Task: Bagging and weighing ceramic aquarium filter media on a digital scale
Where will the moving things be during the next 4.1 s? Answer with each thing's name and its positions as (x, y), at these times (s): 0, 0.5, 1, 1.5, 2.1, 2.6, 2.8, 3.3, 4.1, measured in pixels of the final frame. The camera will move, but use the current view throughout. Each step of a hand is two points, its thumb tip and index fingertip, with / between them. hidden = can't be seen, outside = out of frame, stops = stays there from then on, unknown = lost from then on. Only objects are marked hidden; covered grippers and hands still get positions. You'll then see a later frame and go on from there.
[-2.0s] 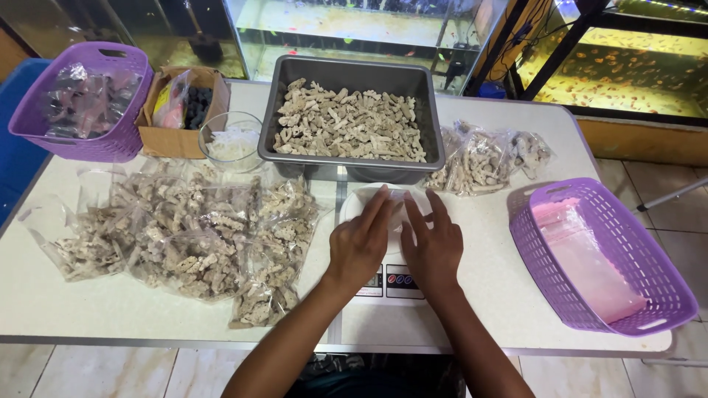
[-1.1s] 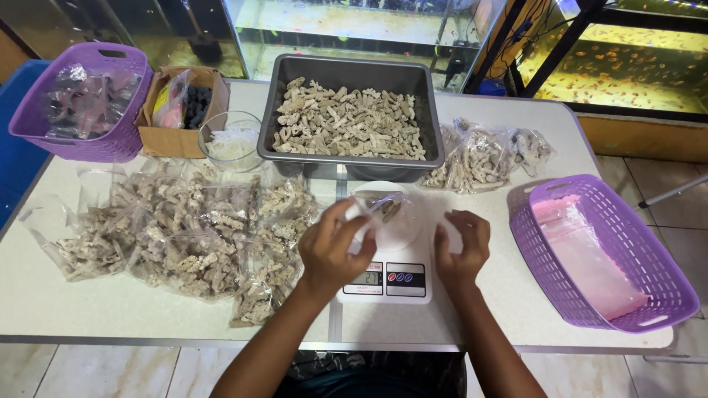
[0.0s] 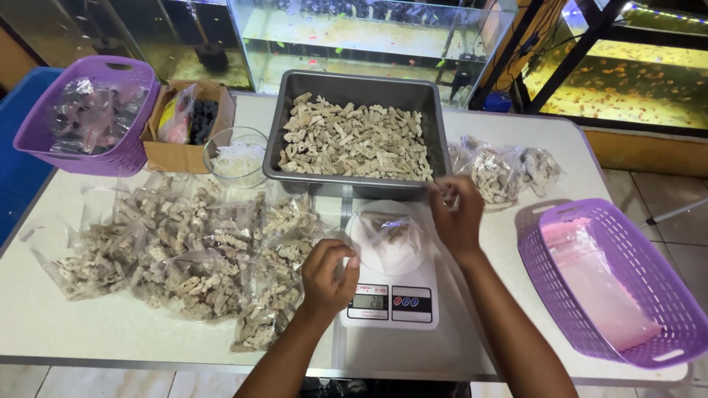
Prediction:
small handful of beige ceramic media pieces: hidden hidden hidden hidden hidden hidden (318, 135) (333, 141) (397, 285)
right hand: (426, 184)/(433, 186) (385, 174)/(381, 159) (395, 178)/(377, 162) (391, 179)/(378, 167) (310, 147)/(290, 135) (320, 151)/(299, 139) (318, 137)/(320, 140) (328, 146)/(337, 150) (417, 285)/(408, 289)

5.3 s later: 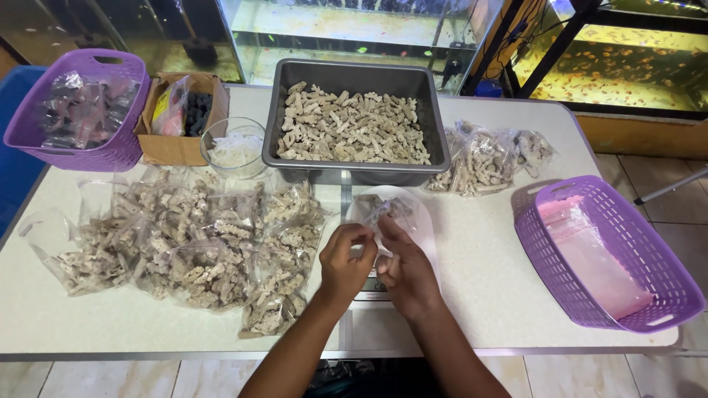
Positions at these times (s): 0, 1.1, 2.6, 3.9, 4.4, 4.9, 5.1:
right hand: (383, 240)/(381, 221) (454, 255)/(457, 244) (455, 256)/(459, 247) (465, 257)/(465, 250) stops

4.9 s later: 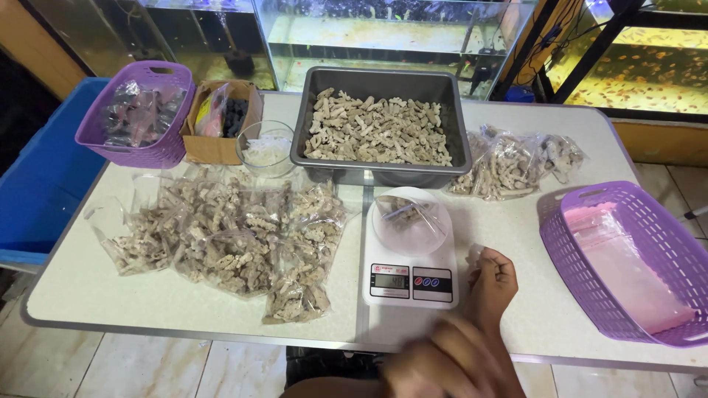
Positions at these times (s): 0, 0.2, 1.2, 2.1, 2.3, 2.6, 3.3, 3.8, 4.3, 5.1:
left hand: (370, 389)/(456, 370) (355, 274)/(380, 257) (375, 246)/(372, 227) (376, 241)/(366, 220) (375, 242)/(366, 221) (375, 242)/(366, 221) stops
right hand: (482, 262)/(483, 255) (481, 261)/(481, 254) (475, 260)/(475, 253) (469, 255)/(469, 251) (467, 253)/(467, 250) (467, 255)/(467, 250) (467, 248)/(467, 244) (422, 153)/(424, 137) (330, 133)/(327, 102) (337, 134)/(336, 127)

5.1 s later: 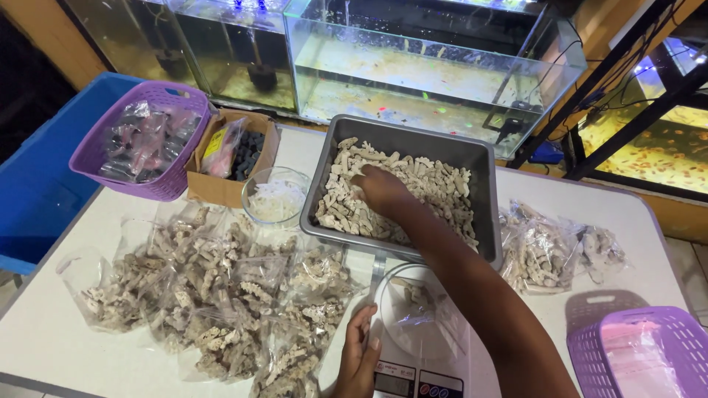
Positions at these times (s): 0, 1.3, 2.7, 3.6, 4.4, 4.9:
handful of beige ceramic media pieces: (358, 190) (451, 394) outside (431, 360) (427, 375) outside
right hand: (354, 196)/(354, 185) (469, 397)/(455, 380) outside/(439, 387) (438, 367)/(424, 342) (434, 380)/(420, 335) (443, 397)/(428, 376)

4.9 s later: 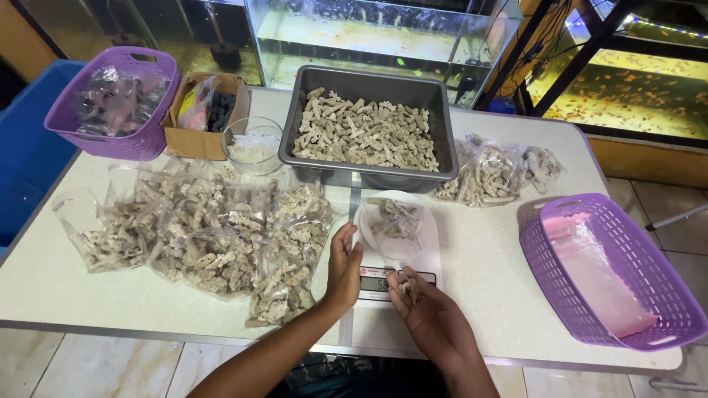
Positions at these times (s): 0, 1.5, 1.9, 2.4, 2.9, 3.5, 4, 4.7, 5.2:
right hand: (418, 279)/(405, 268) (468, 267)/(468, 261) (463, 268)/(457, 260) (449, 272)/(441, 267) (446, 268)/(441, 263) stops

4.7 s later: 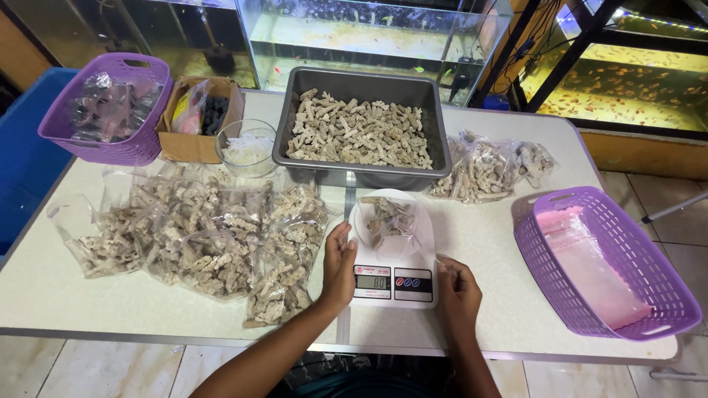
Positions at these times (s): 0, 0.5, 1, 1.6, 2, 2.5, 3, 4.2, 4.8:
clear plastic bag of filter media: (391, 221) (391, 221) (391, 221) (391, 221) (396, 219) (401, 206) stops
left hand: (353, 244)/(347, 225) (353, 244)/(346, 225) (353, 243)/(346, 224) (389, 266)/(361, 229) (378, 241)/(389, 218) (374, 192)/(383, 180) (382, 201)/(392, 204) (380, 197)/(385, 202) (381, 201)/(379, 206)
right hand: (441, 267)/(437, 261) (440, 267)/(437, 261) (438, 268)/(436, 261) (420, 273)/(433, 253) (408, 243)/(417, 219) (438, 202)/(438, 178) (428, 201)/(432, 181) (420, 199)/(427, 199) (420, 208)/(421, 199)

